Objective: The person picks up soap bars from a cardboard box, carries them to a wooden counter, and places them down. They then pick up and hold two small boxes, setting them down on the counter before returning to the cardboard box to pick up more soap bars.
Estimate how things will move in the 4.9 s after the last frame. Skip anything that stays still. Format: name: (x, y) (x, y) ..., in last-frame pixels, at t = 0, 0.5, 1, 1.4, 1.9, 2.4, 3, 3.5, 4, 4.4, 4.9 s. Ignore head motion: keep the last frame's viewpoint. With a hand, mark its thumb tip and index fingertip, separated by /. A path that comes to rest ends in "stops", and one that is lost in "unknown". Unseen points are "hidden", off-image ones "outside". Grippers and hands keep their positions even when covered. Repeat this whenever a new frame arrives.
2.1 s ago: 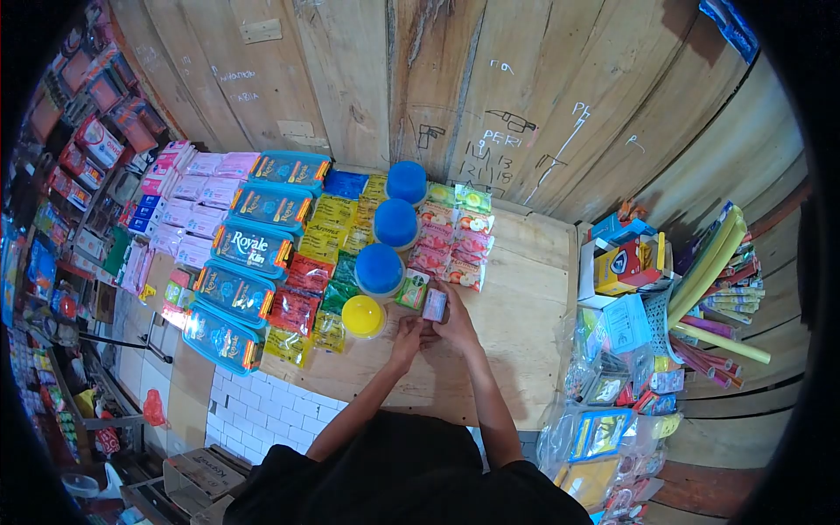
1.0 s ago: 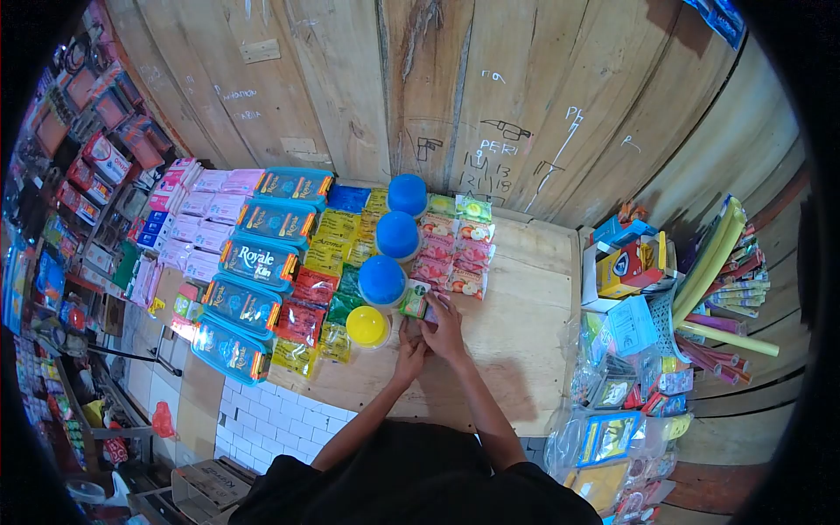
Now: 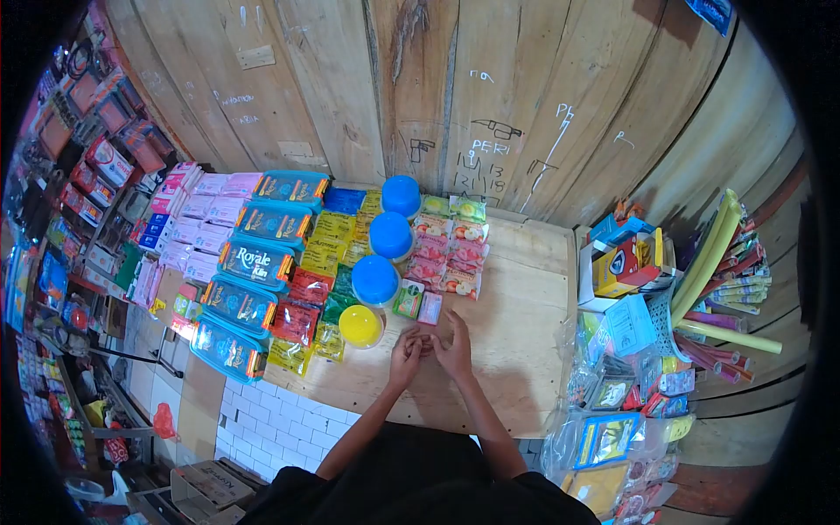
left hand: (420, 341)/(419, 328) (432, 354)/(433, 352) (436, 375)/(430, 374) (436, 378)/(425, 380) (409, 483)/(400, 474) (353, 514)/(359, 505) outside outside outside outside outside
right hand: (435, 336)/(449, 313) (433, 390)/(440, 393) (427, 397)/(432, 409) (390, 454)/(392, 464) (321, 499)/(317, 499) (281, 490)/(275, 484) outside/(270, 524) outside outside outside outside

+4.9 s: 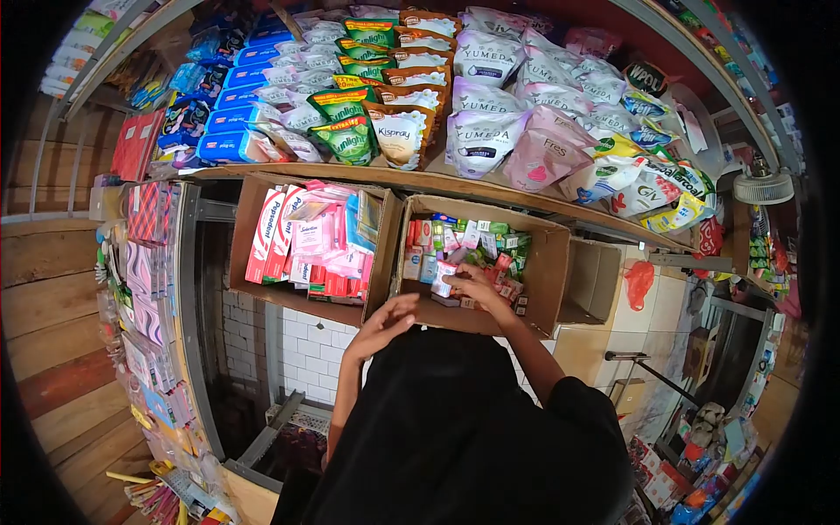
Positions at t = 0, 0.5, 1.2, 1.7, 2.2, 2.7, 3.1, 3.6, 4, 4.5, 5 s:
pink and white soap box: (444, 280) (426, 283) (424, 284) (423, 283) (423, 283) (425, 282) (427, 284) (415, 307) (399, 328) (395, 354) (354, 414)
blue and white soap box: (446, 301) (446, 301) (442, 298) (448, 300) (459, 282) (467, 278) (460, 285) (451, 311) (432, 329) (421, 344) (369, 399)
left hand: (413, 319)/(413, 299) (425, 288)/(428, 277) (421, 289)/(423, 274) (420, 288)/(423, 275) (421, 287)/(423, 275) (422, 287)/(424, 276) (425, 290)/(426, 276) (411, 313)/(415, 299) (395, 336)/(397, 320) (395, 364)/(389, 348) (358, 424)/(350, 412)
right hand: (445, 279)/(454, 280) (446, 269)/(444, 279) (445, 303)/(447, 293) (455, 292)/(457, 301) (463, 286)/(462, 280) (469, 280)/(469, 270) (463, 291)/(460, 277) (452, 321)/(451, 304) (434, 338)/(431, 318) (428, 353)/(412, 335) (376, 404)/(360, 393)

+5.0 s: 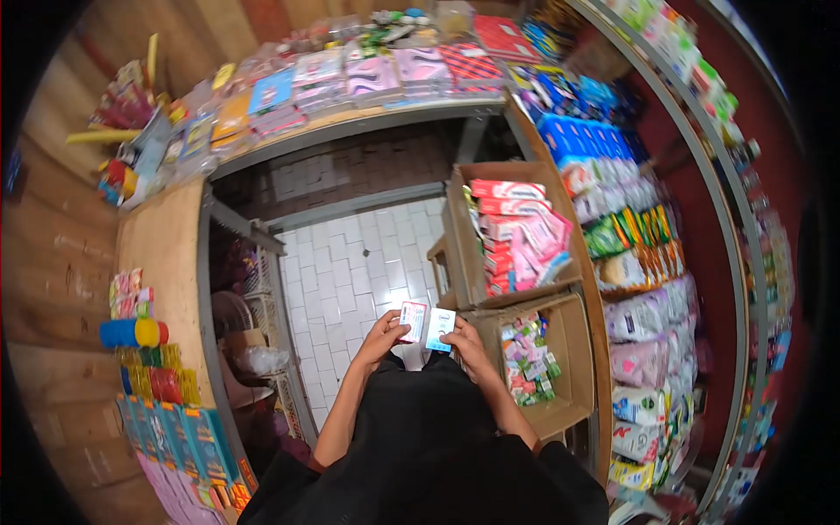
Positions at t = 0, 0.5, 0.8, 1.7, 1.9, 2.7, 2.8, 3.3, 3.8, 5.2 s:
pink and white soap box: (412, 322) (313, 322) (283, 318) (203, 284) (186, 283) (147, 289) (146, 291) stops
blue and white soap box: (441, 329) (327, 312) (280, 301) (196, 259) (180, 261) (142, 272) (142, 275) (141, 281) (143, 277) (146, 283)
left hand: (407, 329)/(409, 316) (298, 331)/(298, 317) (269, 328)/(266, 315) (190, 283)/(189, 281) (171, 283)/(172, 281) (141, 289)/(144, 288) (140, 289)/(143, 288) (137, 293)/(138, 294) (140, 292)/(141, 292) (141, 288)/(145, 290)
right hand: (442, 338)/(438, 319) (325, 319)/(320, 307) (276, 305)/(273, 298) (189, 270)/(192, 266) (173, 273)/(175, 269) (141, 283)/(139, 277) (140, 285)/(138, 278) (140, 289)/(139, 281) (139, 279)/(141, 278) (143, 281)/(141, 275)

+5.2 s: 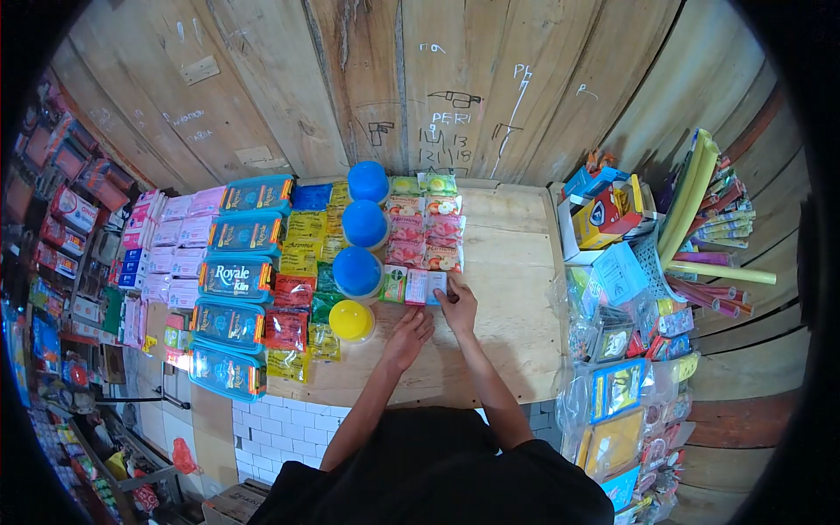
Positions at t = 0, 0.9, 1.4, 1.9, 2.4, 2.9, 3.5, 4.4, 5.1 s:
left hand: (419, 316)/(421, 305) (421, 372)/(422, 386) (430, 390)/(422, 400) (424, 412)/(409, 409) (424, 421)/(409, 417) (409, 461)/(402, 450) (404, 505)/(408, 498) outside outside
right hand: (438, 292)/(451, 278) (434, 393)/(445, 394) (438, 378)/(448, 389) (423, 430)/(422, 433) (387, 475)/(388, 477) (325, 491)/(323, 489) (324, 499)/(324, 497) outside outside

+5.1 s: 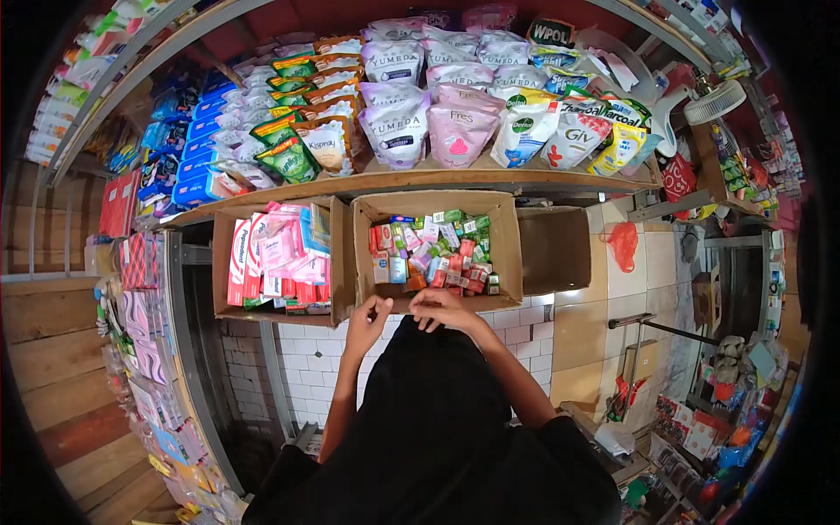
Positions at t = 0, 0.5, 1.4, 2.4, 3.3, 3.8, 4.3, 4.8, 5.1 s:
white and pink baby soap box: (436, 268) (436, 268) (424, 258) (380, 236) stops
white and blue baby soap box: (398, 270) (398, 270) (398, 270) (398, 270) (398, 270) (399, 280) (392, 275) (400, 274) (412, 255)
left hand: (389, 302)/(385, 310) (387, 264)/(386, 259) (392, 266)/(388, 264) (361, 226)/(387, 228) (348, 227)/(381, 225) stops
right hand: (414, 309)/(414, 309) (427, 267)/(430, 273) (416, 264)/(426, 263) (421, 240)/(427, 238) (408, 265)/(411, 255) (393, 286)/(388, 274) (388, 276)/(387, 268) (400, 270)/(402, 268) (416, 263)/(424, 258)

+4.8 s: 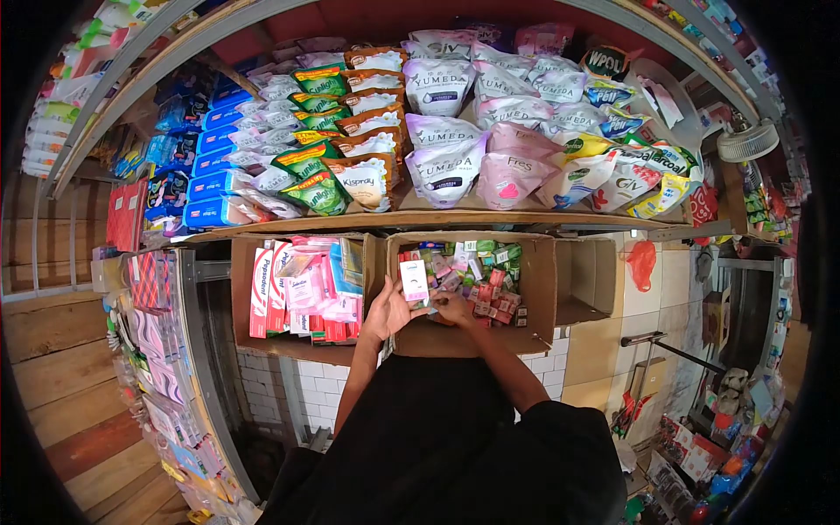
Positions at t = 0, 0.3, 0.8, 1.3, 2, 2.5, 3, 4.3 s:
white and pink baby soap box: (413, 281) (414, 283) (415, 288) (428, 308) (437, 364) (400, 432) (366, 496) outside
white and blue baby soap box: (430, 306) (446, 294) (449, 300) (460, 316) (468, 365) (416, 439) (361, 508) outside
left hand: (387, 274)/(421, 271) (390, 277)/(422, 273) (393, 282)/(424, 278) (408, 302)/(432, 294) (414, 372)/(437, 351) (382, 443)/(398, 419) (359, 507)/(362, 488) outside
right hand: (431, 303)/(432, 299) (450, 301)/(458, 295) (458, 306)/(457, 294) (469, 314)/(464, 301) (475, 350)/(469, 338) (436, 407)/(428, 398) (379, 476)/(372, 469) outside

